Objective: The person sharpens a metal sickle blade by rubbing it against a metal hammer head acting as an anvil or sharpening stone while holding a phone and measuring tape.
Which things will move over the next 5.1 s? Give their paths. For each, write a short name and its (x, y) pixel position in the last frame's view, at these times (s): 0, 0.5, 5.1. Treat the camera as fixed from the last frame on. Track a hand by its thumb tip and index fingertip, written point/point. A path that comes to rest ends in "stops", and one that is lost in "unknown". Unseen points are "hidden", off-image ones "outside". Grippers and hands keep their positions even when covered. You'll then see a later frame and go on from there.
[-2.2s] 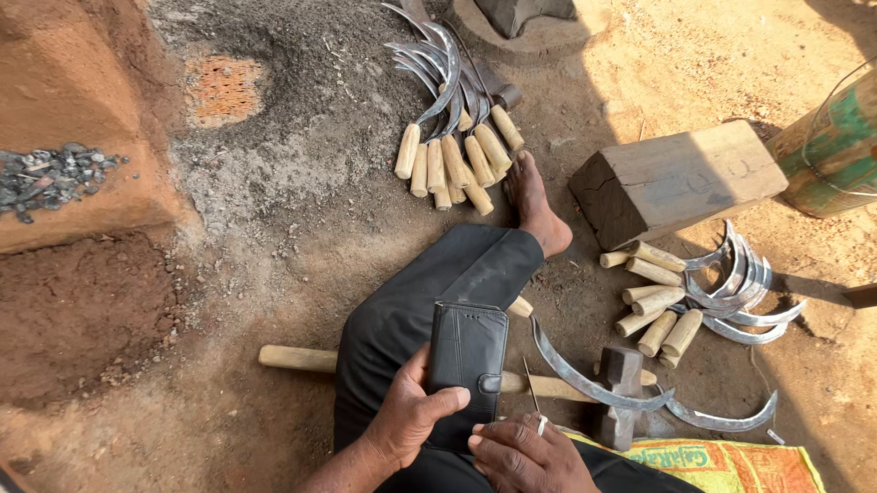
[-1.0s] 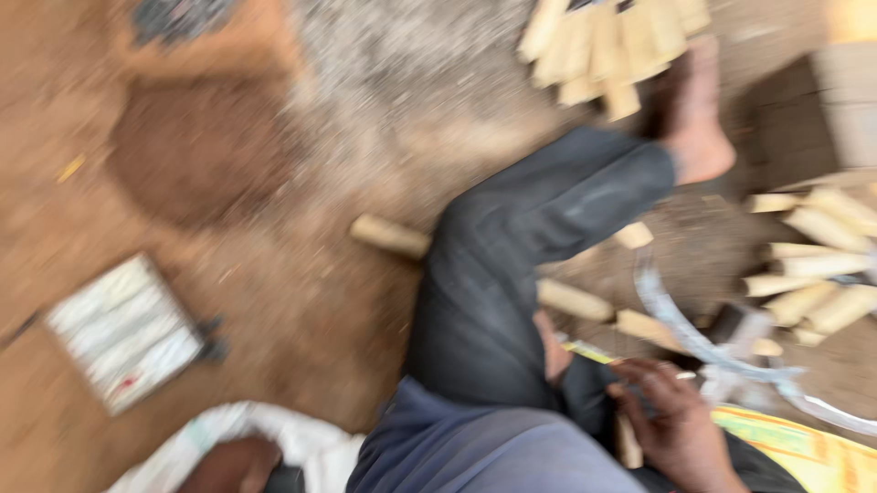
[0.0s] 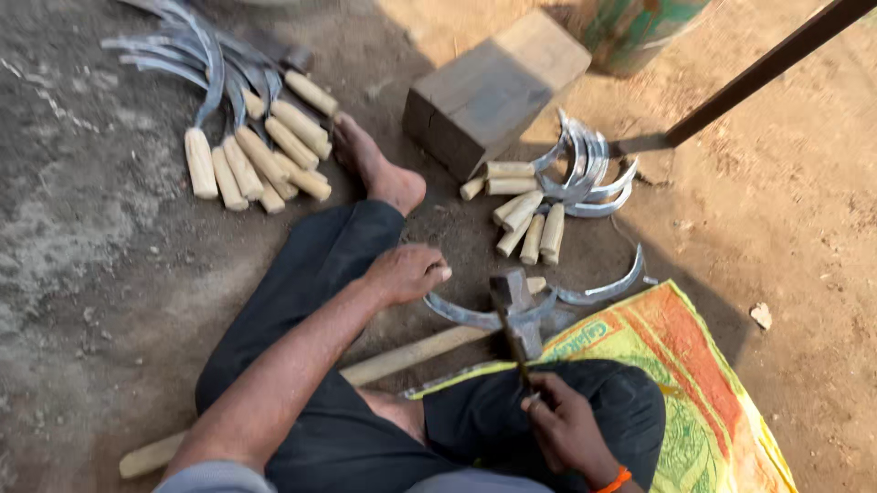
metal hand file with wooden handle: (518, 353) (571, 330) hidden
curved sickle with wooden handle: (463, 316) (477, 295) (464, 286)
left hand: (447, 273)/(441, 272) (462, 279)/(446, 271) (371, 239)/(327, 219)
right hand: (530, 407)/(527, 389) (572, 404)/(576, 350) unknown

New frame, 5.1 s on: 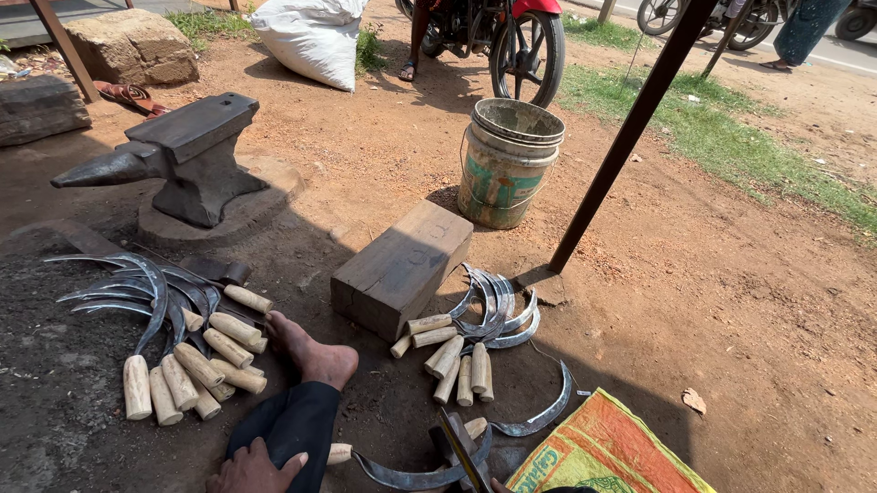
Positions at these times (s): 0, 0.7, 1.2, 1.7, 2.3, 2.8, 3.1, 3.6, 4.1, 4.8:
metal hand file with wooden handle: hidden hidden (475, 466) (465, 489) outside outside outside outside outside outside
curved sickle with wooden handle: (397, 478) (397, 478) (397, 478) (409, 492) outside outside outside outside outside outside
left hand: (299, 455)/(253, 446) (300, 448)/(290, 426) (312, 431)/(307, 430) (378, 467)/(365, 468) (393, 484)/(369, 485) (397, 483)/(371, 485) (398, 486)/(375, 488) (399, 483)/(378, 488) (400, 487)/(379, 490) (404, 489)/outside

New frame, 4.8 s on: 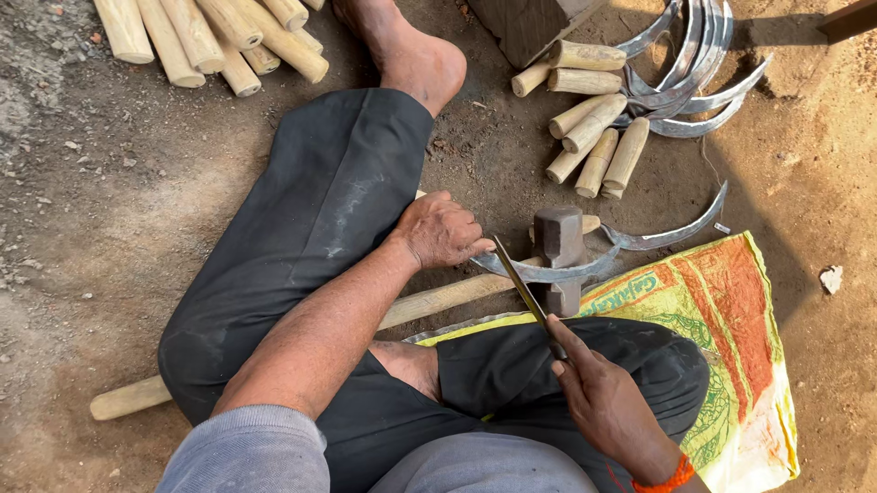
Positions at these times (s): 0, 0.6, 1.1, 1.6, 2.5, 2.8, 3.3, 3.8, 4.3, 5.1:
metal hand file with wooden handle: (529, 299) (604, 241) (576, 216) (523, 264) (527, 293) (527, 292) (506, 263) (522, 288) (514, 282) (543, 250)
curved sickle with wooden handle: (514, 270) (492, 256) (504, 256) (486, 249) (513, 270) (515, 268) (513, 266) (519, 267) (517, 269) (511, 265)
right hand: (552, 361)/(549, 305) (621, 314)/(604, 264) (600, 333)/(592, 249) (526, 309)/(537, 263) (551, 357)/(552, 305) (548, 357)/(548, 305) (522, 324)/(524, 275) (533, 343)/(535, 295) (527, 345)/(529, 294) (559, 321)/(563, 270)

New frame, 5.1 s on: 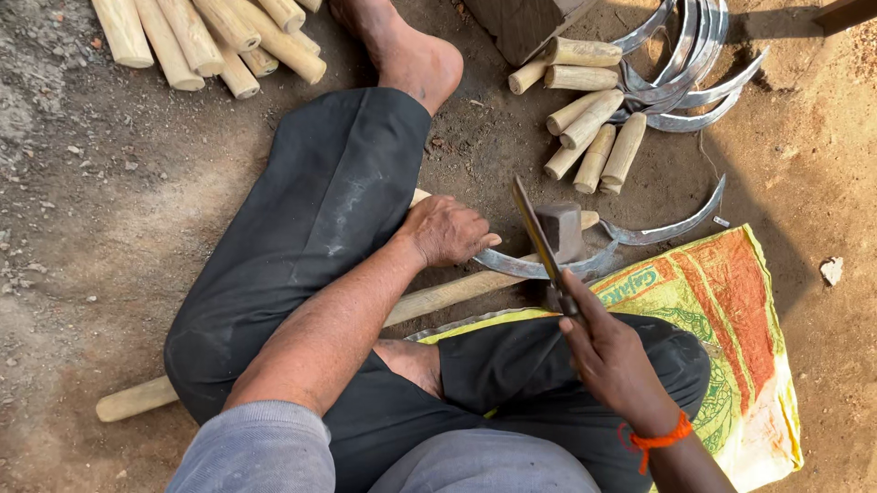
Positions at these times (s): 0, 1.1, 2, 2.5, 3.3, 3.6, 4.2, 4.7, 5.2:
metal hand file with wooden handle: (545, 253) (530, 296) (522, 287) (496, 245) (496, 251) (547, 245) (524, 298) (508, 271) (537, 240)
right hand: (562, 326)/(566, 273) (547, 358)/(548, 303) (538, 349)/(539, 297) (522, 321)/(524, 274) (522, 323)/(523, 277) (557, 326)/(564, 269) (547, 366)/(548, 313) (523, 329)/(524, 281) (555, 313)/(555, 265)

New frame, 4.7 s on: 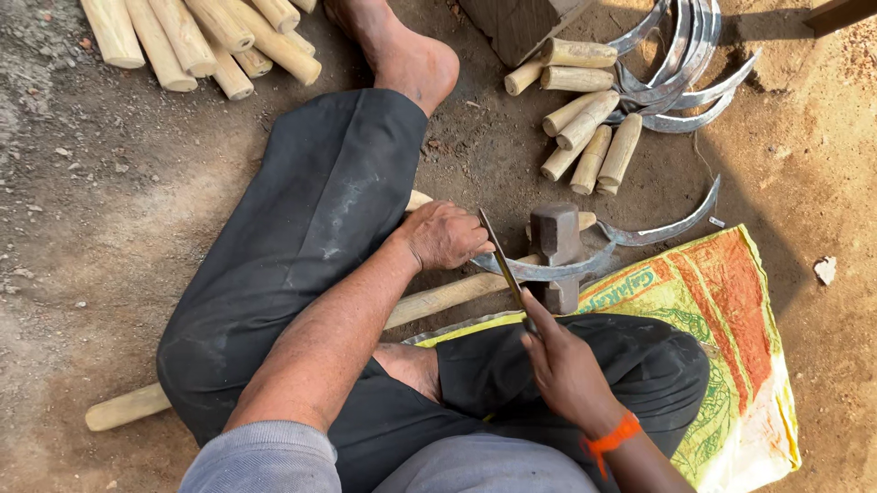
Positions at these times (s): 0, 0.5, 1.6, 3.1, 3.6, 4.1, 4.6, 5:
metal hand file with wooden handle: (510, 277) (540, 246) (536, 296) (507, 259) (540, 236) (512, 267) (496, 239) (503, 254)
right hand: (525, 335)/(526, 286) (557, 319)/(557, 272) (554, 349)/(551, 301) (526, 328)/(529, 279) (546, 308)/(554, 257) (539, 333)/(535, 286) (519, 304)/(518, 260) (529, 319)/(528, 276)

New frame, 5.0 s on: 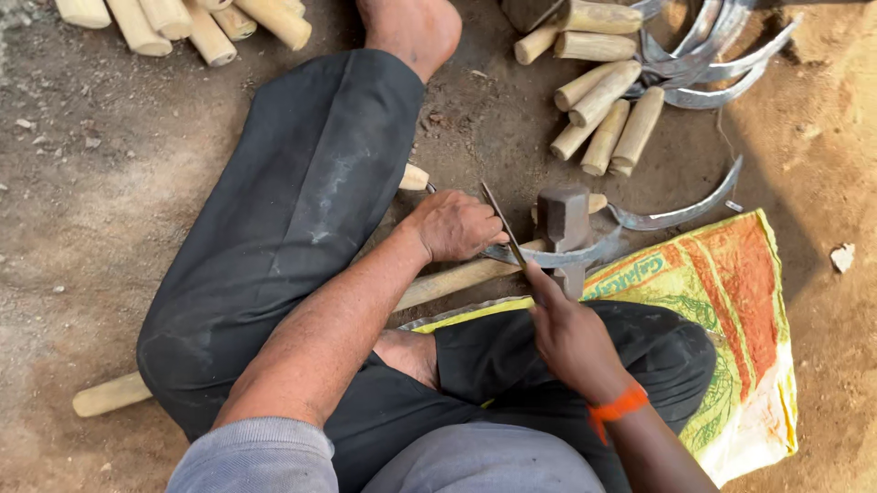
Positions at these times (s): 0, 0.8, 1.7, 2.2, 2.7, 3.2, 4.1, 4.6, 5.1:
metal hand file with wooden handle: (513, 244) (539, 291) (545, 304) (511, 240) (546, 314) (542, 277) (532, 271) (546, 284) (566, 303)
curved sickle with wooden handle: (521, 256) (520, 261) (521, 264) (518, 272) (514, 275) (483, 250) stops
left hand: (504, 242)/(485, 234) (504, 242)/(483, 235) (507, 246)/(482, 235) (509, 243)/(488, 239) (506, 222)/(487, 210) (347, 42)/(344, 4) outside outside outside
right hand: (536, 311)/(537, 267) (565, 356)/(566, 300) (563, 367)/(563, 312) (530, 298)/(543, 252) (542, 379)/(567, 323) (540, 329)/(560, 288) (528, 292)/(540, 261) unknown

